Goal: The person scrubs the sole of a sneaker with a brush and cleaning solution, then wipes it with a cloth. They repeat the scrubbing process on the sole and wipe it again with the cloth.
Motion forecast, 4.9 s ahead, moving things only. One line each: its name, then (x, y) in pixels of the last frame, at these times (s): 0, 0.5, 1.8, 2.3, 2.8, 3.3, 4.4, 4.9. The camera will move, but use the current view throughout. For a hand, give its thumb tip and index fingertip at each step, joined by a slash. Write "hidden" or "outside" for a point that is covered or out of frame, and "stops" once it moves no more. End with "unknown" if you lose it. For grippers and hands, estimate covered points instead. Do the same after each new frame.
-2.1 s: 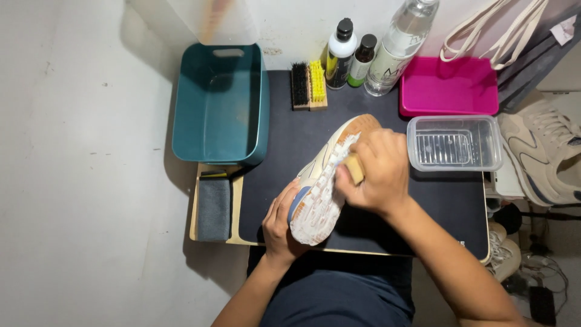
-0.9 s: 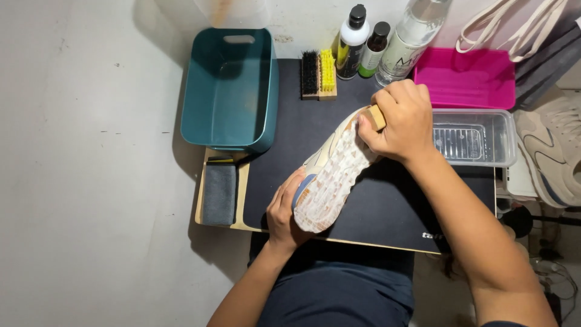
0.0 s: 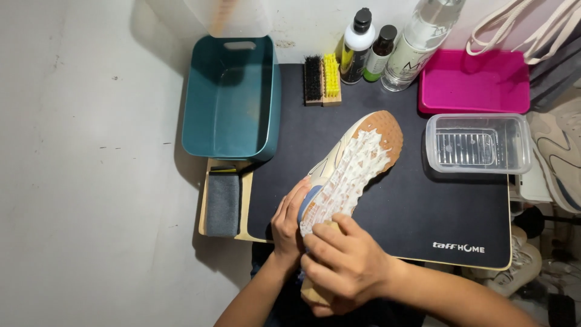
cream sneaker with tan sole: (349, 173) (339, 180) (341, 180) (339, 180) (337, 180) (350, 174) stops
wooden brush with blue and white bristles: (323, 262) (372, 146) (379, 131) (373, 123) (353, 182) (339, 237) (345, 238) (331, 253)
left hand: (313, 203)/(307, 187) (339, 227)/(307, 188) (340, 228)/(308, 189) (337, 226)/(307, 188) (339, 226)/(308, 188) (329, 214)/(309, 190) (327, 212)/(308, 188) (317, 208)/(306, 190)
right hand: (304, 309)/(307, 260) (349, 153)/(367, 135) (355, 133)/(376, 120) (352, 127)/(372, 114) (334, 189)/(348, 169) (329, 264)/(321, 244) (337, 273)/(329, 244) (314, 290)/(322, 266)

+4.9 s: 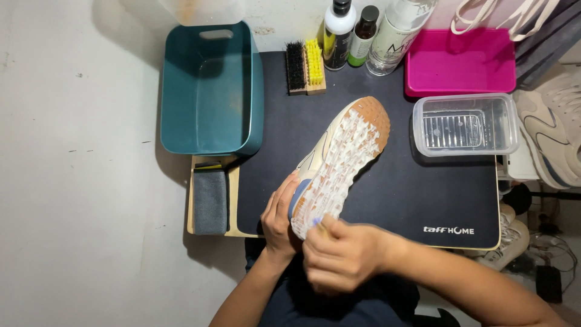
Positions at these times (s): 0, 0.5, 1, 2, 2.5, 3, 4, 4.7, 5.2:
cream sneaker with tan sole: (338, 164) (337, 165) (336, 162) (320, 170) (322, 172) (325, 172) (333, 167) (325, 171) (317, 170)
wooden brush with blue and white bristles: (323, 245) (311, 251) (304, 254) (337, 164) (344, 129) (351, 148) (337, 223) (369, 137) (337, 164)
left hand: (308, 200)/(295, 182) (316, 202)/(297, 182) (312, 202)/(296, 181) (315, 207)/(294, 180) stops
right hand: (307, 284)/(315, 259) (303, 284)/(298, 269) (295, 279)/(293, 262) (316, 169)/(336, 152) (323, 132)/(346, 122) (330, 155)/(351, 136) (325, 242)/(333, 224) (352, 140)/(369, 126) (318, 173)/(331, 151)

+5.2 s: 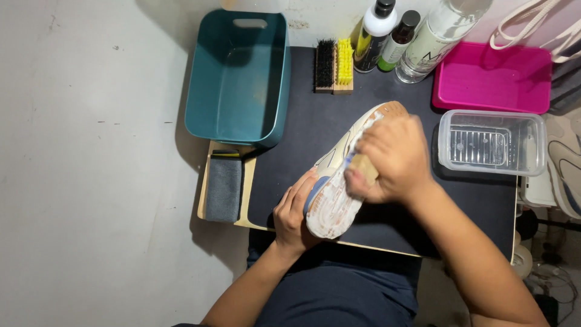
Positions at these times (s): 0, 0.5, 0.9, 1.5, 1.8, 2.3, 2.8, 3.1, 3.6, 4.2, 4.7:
cream sneaker with tan sole: (344, 169) (356, 164) (356, 167) (355, 168) (353, 171) (354, 172) (351, 170) (357, 168) (353, 161) (356, 166) (356, 167)
wooden brush with blue and white bristles: (365, 164) (342, 224) (328, 238) (323, 258) (404, 136) (405, 148) (381, 168) (327, 239) (342, 214) (328, 233) (342, 225)
left hand: (339, 206)/(318, 176) (319, 199)/(316, 179) (318, 198)/(315, 179) (317, 197)/(314, 178) (337, 206)/(319, 178) (337, 204)/(320, 177) (335, 205)/(318, 176) (326, 200)/(317, 179) (333, 205)/(314, 179) (312, 194)/(313, 176) (333, 208)/(317, 180)
right hand: (345, 172)/(360, 151) (327, 252)/(330, 220) (312, 270)/(318, 238) (308, 288)/(310, 264) (387, 132)/(403, 125) (389, 146)/(403, 142) (359, 174)/(375, 157) (309, 272)/(312, 244) (323, 224)/(335, 199) (311, 259)/(319, 234) (323, 242)/(335, 211)

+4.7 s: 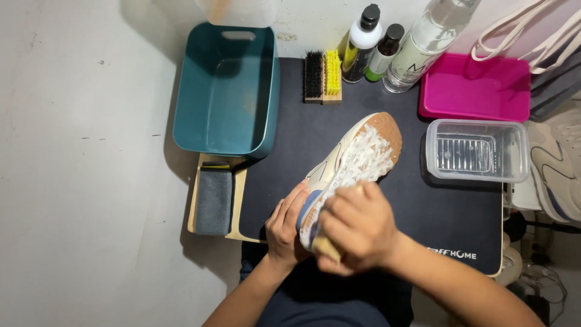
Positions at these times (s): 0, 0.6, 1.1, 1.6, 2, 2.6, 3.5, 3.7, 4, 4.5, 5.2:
cream sneaker with tan sole: (347, 176) (347, 181) (345, 181) (339, 179) (337, 183) (337, 181) (344, 177) (341, 182) (345, 178) (344, 178) (330, 183)
wooden brush with blue and white bristles: (333, 236) (330, 260) (333, 264) (344, 214) (376, 150) (382, 127) (346, 232) (391, 148) (325, 259) (314, 262) (342, 186)
left hand: (324, 218)/(308, 190) (321, 216)/(308, 191) (322, 216)/(307, 191) (324, 217)/(305, 190) (324, 214)/(307, 187) (328, 219)/(307, 188) (324, 219)/(304, 189) (329, 223)/(307, 189) (309, 208)/(304, 191) (319, 213)/(305, 190) (323, 219)/(302, 192)
right hand: (315, 254)/(326, 221) (307, 288)/(315, 257) (308, 281)/(319, 256) (322, 221)/(339, 197) (350, 161)/(369, 145) (362, 128)/(382, 120) (332, 250)/(336, 229) (365, 155)/(384, 147) (308, 291)/(314, 271) (295, 298)/(298, 280) (322, 191)/(340, 170)

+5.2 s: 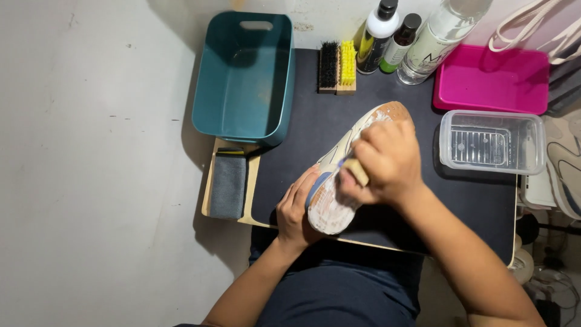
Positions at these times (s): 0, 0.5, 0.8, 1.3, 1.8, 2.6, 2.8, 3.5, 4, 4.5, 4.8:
cream sneaker with tan sole: (346, 165) (364, 166) (370, 165) (368, 167) (353, 164) (356, 171) (359, 171) (363, 164) (370, 163) (376, 165) (375, 166)
wooden brush with blue and white bristles: (359, 168) (425, 178) (456, 202) (467, 221) (458, 212) (476, 211) stops
folded gray cloth with yellow stripe: (229, 184) (229, 184) (229, 184) (229, 184) (229, 184) (229, 184) (229, 184) (246, 223) (392, 260) (387, 244) (430, 188)
left hand: (338, 200)/(318, 173) (345, 198)/(326, 173) (348, 197)/(329, 172) (350, 221)/(317, 185) (335, 218)/(302, 184) (338, 224)/(307, 191) (298, 220)/(264, 192) (248, 228)/(243, 223) (391, 281)/(385, 266) (360, 217)/(326, 178) (366, 226)/(336, 179)
right hand: (339, 172)/(357, 153) (490, 178)/(431, 161) (475, 212)/(459, 179) (466, 229)/(467, 218) (473, 218)/(487, 198) (359, 243)/(363, 221) (358, 243)/(362, 219) (363, 247)/(366, 214) (402, 261)/(369, 236) (400, 234)/(376, 218) (437, 178)/(452, 167)

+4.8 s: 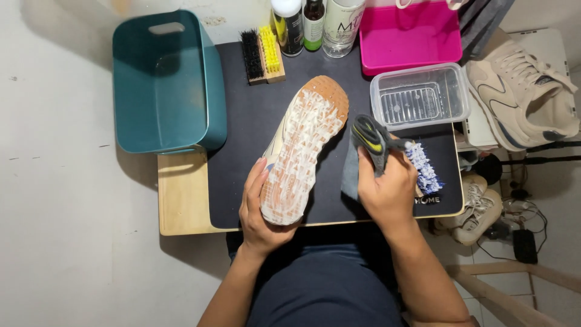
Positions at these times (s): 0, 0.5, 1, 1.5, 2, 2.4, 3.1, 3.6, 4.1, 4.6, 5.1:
cream sneaker with tan sole: (301, 150) (295, 149) (297, 149) (300, 151) (300, 148) (300, 150) (296, 152) (294, 153) (299, 158) (294, 159) (293, 157)
folded gray cloth with yellow stripe: (365, 159) (335, 129) (316, 160) (297, 231) (325, 176) (341, 195) (339, 109) (327, 119) (314, 157) (330, 124) (300, 144)
left hand: (307, 211)/(265, 172) (307, 213)/(266, 176) (307, 211)/(268, 176) (275, 201)/(265, 175) (304, 210)/(265, 175) (303, 210)/(266, 176) (302, 210)/(264, 176) (303, 211)/(265, 177) (305, 215)/(268, 182) (304, 213)/(269, 182) (299, 216)/(268, 180)
right hand: (364, 148)/(373, 134) (350, 134)/(332, 118) (335, 166)/(311, 147) (318, 224)/(292, 211) (329, 168)/(314, 157) (343, 181)/(327, 171) (342, 92)/(330, 85) (339, 108)/(313, 105) (335, 165)/(301, 146) (332, 114)/(315, 108) (313, 143)/(286, 134)

